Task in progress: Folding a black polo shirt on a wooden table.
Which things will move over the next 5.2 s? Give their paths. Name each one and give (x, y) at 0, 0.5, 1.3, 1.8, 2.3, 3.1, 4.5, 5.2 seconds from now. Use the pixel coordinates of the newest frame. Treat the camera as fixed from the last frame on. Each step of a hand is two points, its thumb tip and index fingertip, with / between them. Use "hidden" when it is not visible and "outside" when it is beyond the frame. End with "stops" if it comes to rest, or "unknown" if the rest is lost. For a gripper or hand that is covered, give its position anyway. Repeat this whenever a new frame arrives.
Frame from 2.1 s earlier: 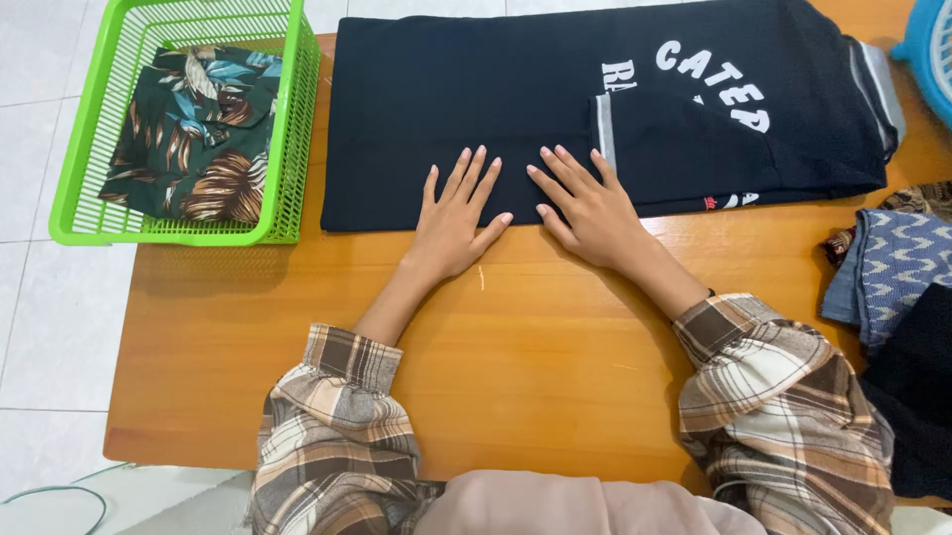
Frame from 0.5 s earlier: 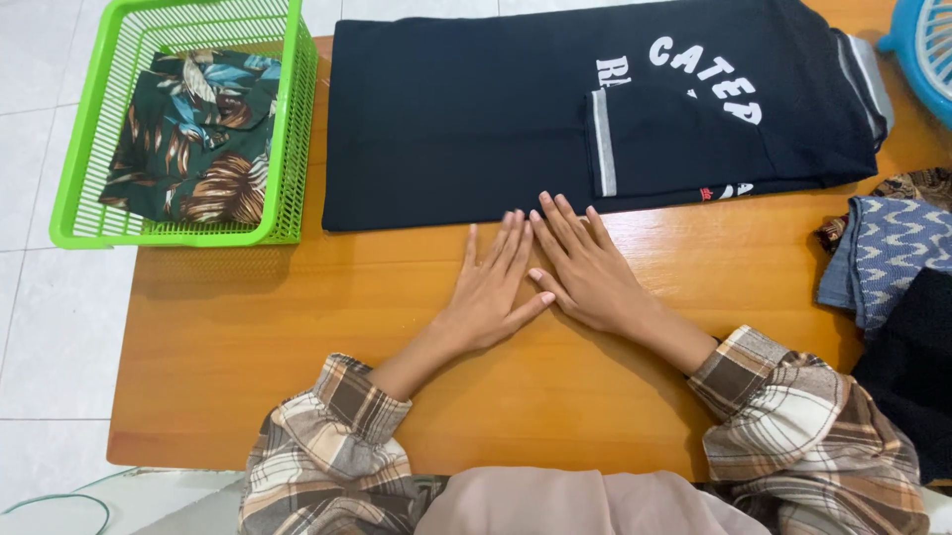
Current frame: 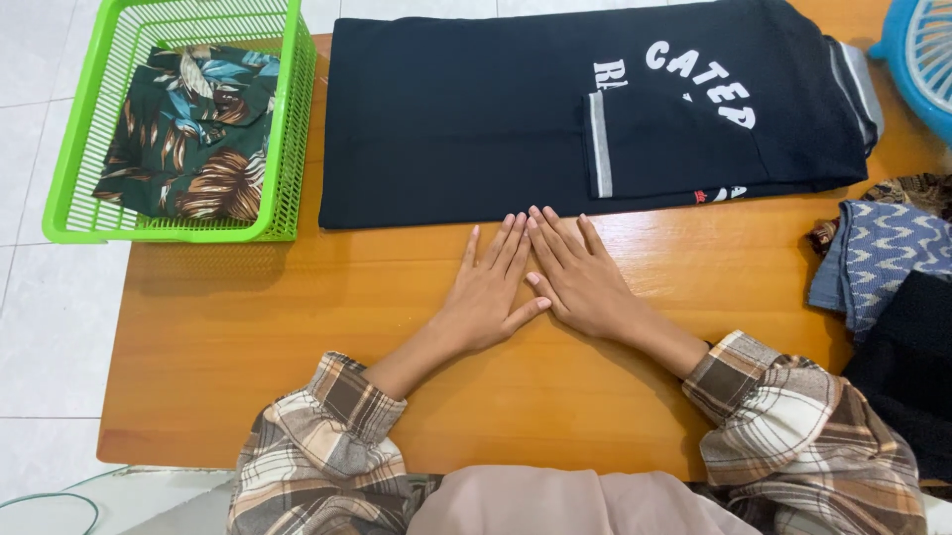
left hand: (549, 301)/(525, 228) (549, 303)/(525, 229) (550, 302)/(523, 228) (548, 298)/(524, 227) (546, 300)/(527, 230) (552, 339)/(532, 240) (548, 333)/(534, 238) (545, 331)/(539, 244)
right hand: (532, 276)/(533, 222) (530, 276)/(532, 222) (534, 275)/(535, 224) (533, 273)/(534, 221) (543, 304)/(546, 238) (543, 307)/(549, 240) (550, 305)/(559, 228) (548, 305)/(547, 237)

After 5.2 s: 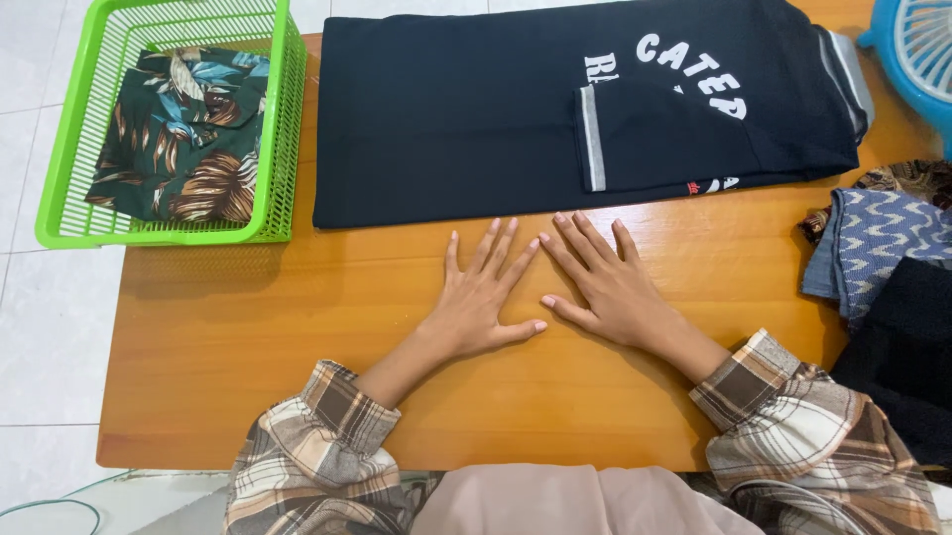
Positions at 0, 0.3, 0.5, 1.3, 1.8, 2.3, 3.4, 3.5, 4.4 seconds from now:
black polo shirt: (588, 108) (588, 108) (588, 108) (588, 108) (588, 108) (593, 133) (567, 131) stops
left hand: (543, 329)/(535, 242) (544, 329)/(539, 242) (546, 329)/(538, 240) (543, 328)/(536, 242) (494, 190)/(465, 116) (470, 220)/(435, 159) (476, 144)/(464, 90) (476, 146)/(463, 93) (471, 151)/(461, 100)
right hand: (546, 302)/(543, 234) (547, 302)/(545, 235) (546, 302)/(544, 233) (546, 303)/(542, 235) (609, 173)/(611, 131) (688, 217)/(693, 159) (860, 157)/(867, 133) (878, 132)/(873, 119) (793, 67)/(797, 47)

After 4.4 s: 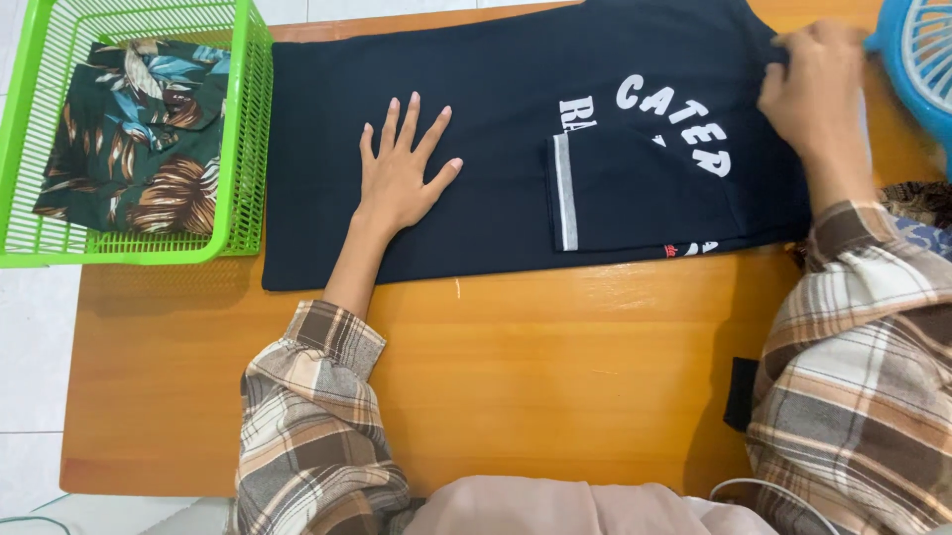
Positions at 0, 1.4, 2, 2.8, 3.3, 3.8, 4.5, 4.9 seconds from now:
black polo shirt: (559, 141) (575, 134) (575, 133) (576, 136) (579, 163) (575, 163) (567, 168) (562, 167)
left hand: (460, 164)/(449, 111) (390, 79)/(364, 40) (377, 71)/(364, 43) (320, 70)/(320, 58) (320, 140)/(331, 127) (456, 179)/(449, 138) (366, 163)/(380, 147) (385, 166)/(393, 151)
right hand: (785, 80)/(789, 60) (728, 63)/(753, 18) (710, 50)/(736, 15) (796, 19)/(805, 7) (790, 118)/(797, 97) (714, 64)/(740, 47) (794, 60)/(793, 50) (786, 70)/(796, 69)

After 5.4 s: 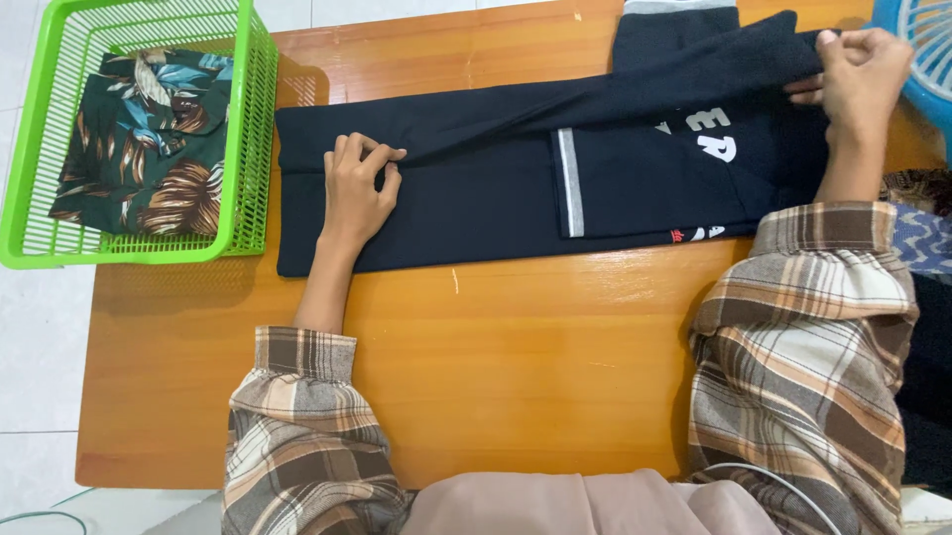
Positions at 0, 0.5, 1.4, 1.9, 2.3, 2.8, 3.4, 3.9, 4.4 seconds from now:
black polo shirt: (570, 165) (569, 166) (537, 171) (530, 169) (539, 166) (544, 166) (566, 155) (573, 163) (599, 169)
left hand: (391, 165)/(399, 158) (453, 150)/(440, 142) (648, 59)/(618, 12) (655, 111)/(691, 86) (574, 49)/(548, 20) (555, 112)/(542, 77) (432, 157)/(419, 158) (356, 177)/(337, 169) (360, 181)/(326, 162)
right hand: (823, 36)/(825, 38) (750, 66)/(775, 71) (740, 116)/(718, 103) (725, 127)/(699, 124) (717, 63)/(722, 56) (728, 55)/(741, 53) (757, 82)/(779, 87) (734, 174)/(761, 187) (797, 194)/(808, 202)

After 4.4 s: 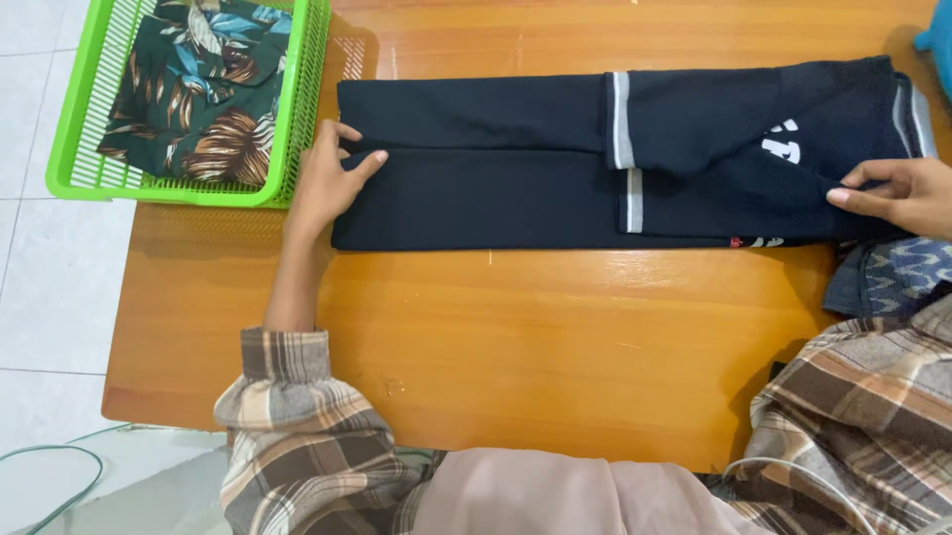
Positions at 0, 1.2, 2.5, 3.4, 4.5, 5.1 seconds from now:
black polo shirt: (628, 159) (599, 154) (600, 151) (601, 155) (590, 151) (588, 156)
left hand: (383, 156)/(350, 133) (349, 254)/(331, 231) (368, 286)/(358, 242) (371, 229)/(345, 189) (453, 211)/(430, 205) (378, 167)/(374, 166)
right hand: (833, 198)/(844, 207) (841, 148)/(842, 138) (824, 151)/(839, 151) (783, 145)/(808, 141) (740, 135)/(741, 141) (681, 158)/(685, 135)

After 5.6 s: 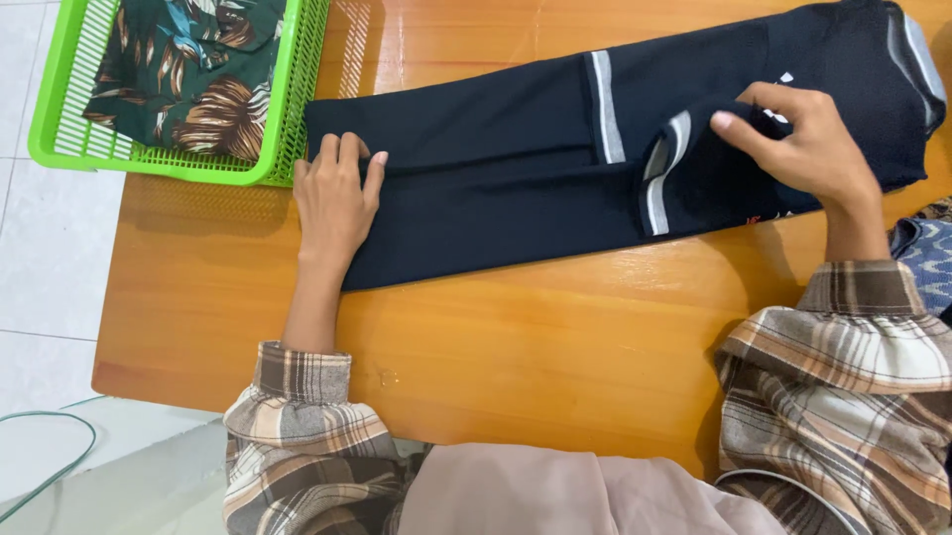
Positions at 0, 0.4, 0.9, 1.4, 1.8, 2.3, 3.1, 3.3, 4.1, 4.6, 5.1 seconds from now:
black polo shirt: (619, 149) (616, 148) (614, 148) (609, 159) (586, 217) (586, 196) (585, 194) (586, 192) stops
left hand: (382, 155)/(362, 159) (352, 141)/(339, 164) (371, 156)/(357, 157) (463, 235)/(456, 178) (402, 190)/(397, 178) (363, 149)/(351, 161) (368, 151)/(349, 156) (404, 168)/(387, 162) (458, 194)/(450, 176) (477, 208)/(508, 180) (317, 251)/(344, 178)
right hand: (717, 123)/(736, 124) (707, 109)/(733, 106) (683, 112)/(703, 98) (863, 105)/(868, 97) (858, 57)/(840, 12) (829, 30)/(828, 19) (788, 52)/outside (787, 47)/(782, 18) (723, 34)/outside (562, 176)/(583, 144) (586, 176)/(585, 163)

